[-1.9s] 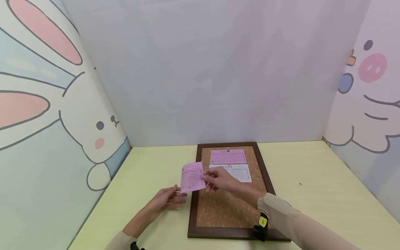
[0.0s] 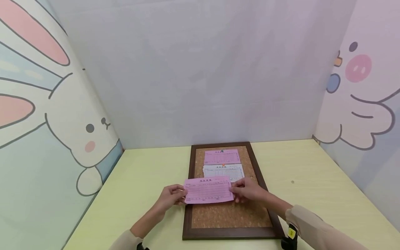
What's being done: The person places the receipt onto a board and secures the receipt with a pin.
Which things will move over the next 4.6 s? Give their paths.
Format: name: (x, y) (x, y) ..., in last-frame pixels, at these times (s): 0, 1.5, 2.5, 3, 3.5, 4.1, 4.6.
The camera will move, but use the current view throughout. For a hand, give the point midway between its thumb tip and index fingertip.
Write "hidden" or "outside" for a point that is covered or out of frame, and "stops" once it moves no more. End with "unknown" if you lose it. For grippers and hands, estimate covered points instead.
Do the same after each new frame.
pink paper receipt: (209, 190) (222, 191) (225, 193) stops
left hand: (186, 195) (200, 194) (204, 196) (204, 199) (204, 199) stops
right hand: (230, 195) (245, 197) (248, 199) (250, 201) (247, 201) (251, 199) (258, 191)

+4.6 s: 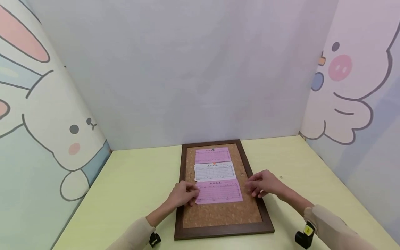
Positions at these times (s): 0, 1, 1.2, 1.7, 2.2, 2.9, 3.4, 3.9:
right hand: (249, 188) (288, 172) (288, 175) (283, 181) (284, 182) (283, 180) (283, 183) (277, 182)

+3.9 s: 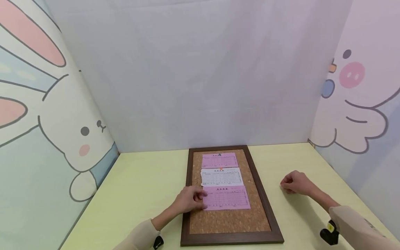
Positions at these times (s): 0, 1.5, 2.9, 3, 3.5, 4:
small push pin: hidden (234, 185) (222, 188) (221, 188) (222, 188) hidden
right hand: (285, 189) (236, 188) (224, 191) stops

